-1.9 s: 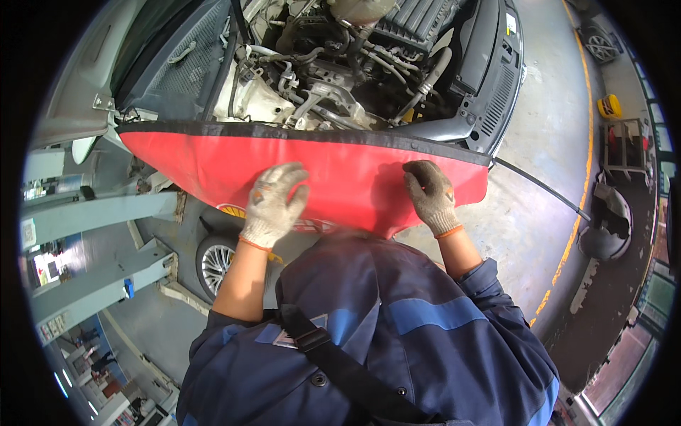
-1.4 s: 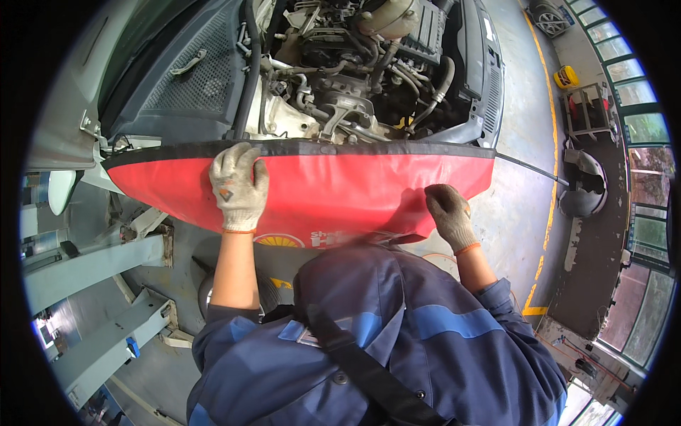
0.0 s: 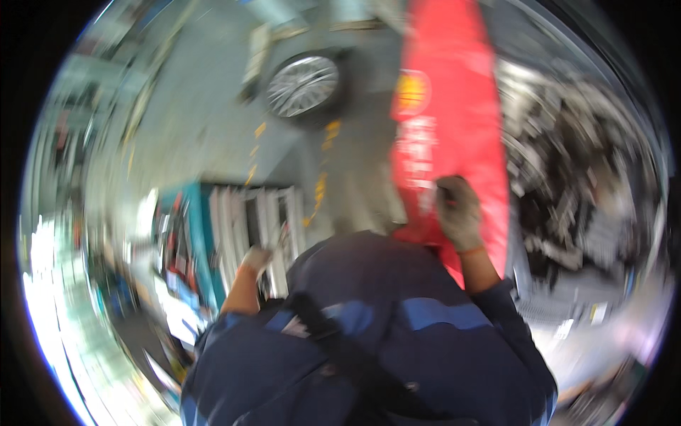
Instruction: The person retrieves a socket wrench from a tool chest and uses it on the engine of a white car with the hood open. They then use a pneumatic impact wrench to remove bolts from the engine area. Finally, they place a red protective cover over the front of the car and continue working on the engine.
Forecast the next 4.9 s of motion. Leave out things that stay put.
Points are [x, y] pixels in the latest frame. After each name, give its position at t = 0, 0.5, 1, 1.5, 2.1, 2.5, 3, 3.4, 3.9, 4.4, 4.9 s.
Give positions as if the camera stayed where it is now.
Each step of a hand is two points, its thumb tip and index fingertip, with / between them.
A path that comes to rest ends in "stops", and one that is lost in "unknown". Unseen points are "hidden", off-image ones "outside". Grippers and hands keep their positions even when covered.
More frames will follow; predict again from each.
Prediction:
chrome deep socket: hidden hidden hidden hidden [213, 257] [213, 257] [209, 250] [195, 243] [170, 231] [351, 142] [578, 161]
tool chest drawer with chrome socket set: [232, 236] [232, 236] [232, 236] [248, 256] [255, 259] [250, 252] [250, 252] [250, 252] [250, 252] [250, 252] [250, 228]
tool chest drawer with black tray and impact sockets: [261, 229] [254, 251] [282, 237] stops
left hand: [267, 256]/[266, 257] [265, 265]/[270, 263] [286, 247]/[280, 244] [270, 260]/[264, 253] [288, 254]/[290, 252] [258, 240]/[252, 234] [259, 237]/[259, 232] [264, 233]/[265, 231] [250, 204]/[253, 202] [323, 176]/[331, 169] [276, 229]/[278, 231]
right hand: [441, 190]/[439, 185] [343, 206]/[344, 202] [336, 203]/[343, 196] [347, 162]/[353, 157] [323, 163]/[328, 159] [344, 153]/[351, 148] [363, 173]/[369, 171] [371, 184]/[376, 179] [300, 188]/[305, 182] [406, 159]/[405, 144] [578, 165]/[583, 163]

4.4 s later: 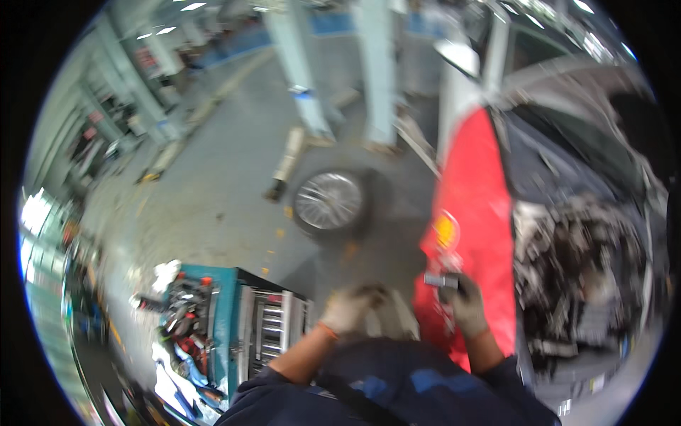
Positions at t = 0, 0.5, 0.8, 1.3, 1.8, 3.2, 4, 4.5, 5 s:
red and black pneumatic impact wrench: hidden hidden hidden hidden hidden [293, 375] [319, 317] [529, 294] [585, 294]
chrome deep socket: [441, 281] [570, 270] [549, 275] hidden hidden hidden hidden hidden hidden
tool chest drawer with chrome socket set: [272, 332] [275, 327] [273, 332] [267, 335] [272, 350] [263, 351] stops
orange air hose: [310, 411] [310, 411] [310, 411] [310, 411] [310, 411] [340, 376] [363, 367] [390, 355] [481, 374]
left hand: [372, 297]/[377, 292] [300, 334]/[300, 336] [297, 364]/[295, 367] [291, 364]/[290, 366] [297, 394]/[295, 394] [305, 363]/[308, 365] [317, 372]/[320, 377] [395, 366]/[392, 355] [432, 360]/[428, 356]
right hand: [444, 288]/[443, 276] [570, 272]/[574, 268] [547, 280]/[550, 276] [548, 282]/[548, 280] [552, 277]/[551, 275] [438, 292]/[441, 284] [344, 353]/[346, 343] [488, 316]/[497, 290] [570, 311]/[566, 307]

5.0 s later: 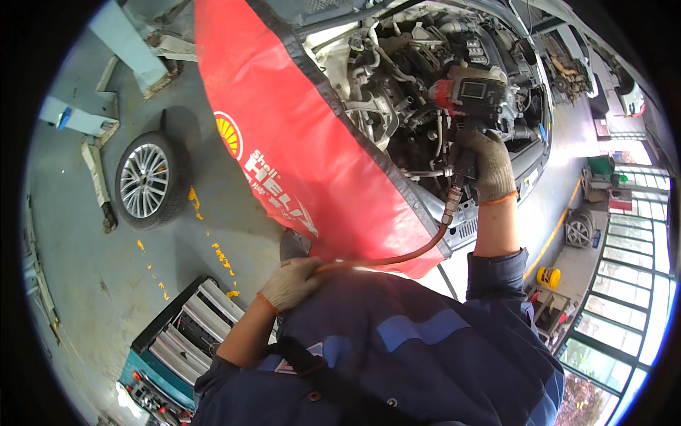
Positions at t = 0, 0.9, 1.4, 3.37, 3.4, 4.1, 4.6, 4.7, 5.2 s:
red and black pneumatic impact wrench: [473, 103] [443, 88] [444, 94] [446, 96] [447, 96] [450, 89] [456, 94] [462, 95] [497, 99]
orange air hose: [388, 260] [405, 238] [409, 235] [390, 248] [390, 247] [415, 228] [423, 229] [426, 230] [429, 223]
left hand: [325, 275]/[319, 270] [328, 236]/[322, 238] [334, 229]/[326, 231] [377, 149]/[380, 149] [383, 132]/[383, 133] [410, 129]/[410, 126] [425, 111]/[423, 113] [429, 112]/[426, 113] [456, 97]/[453, 83]
right hand: [461, 134]/[453, 130] [432, 111]/[430, 116] [434, 120]/[436, 125] [430, 123]/[428, 124] [430, 120]/[428, 123] [435, 104]/[433, 110] [445, 120]/[442, 117] [451, 123]/[446, 119] [477, 132]/[473, 123]

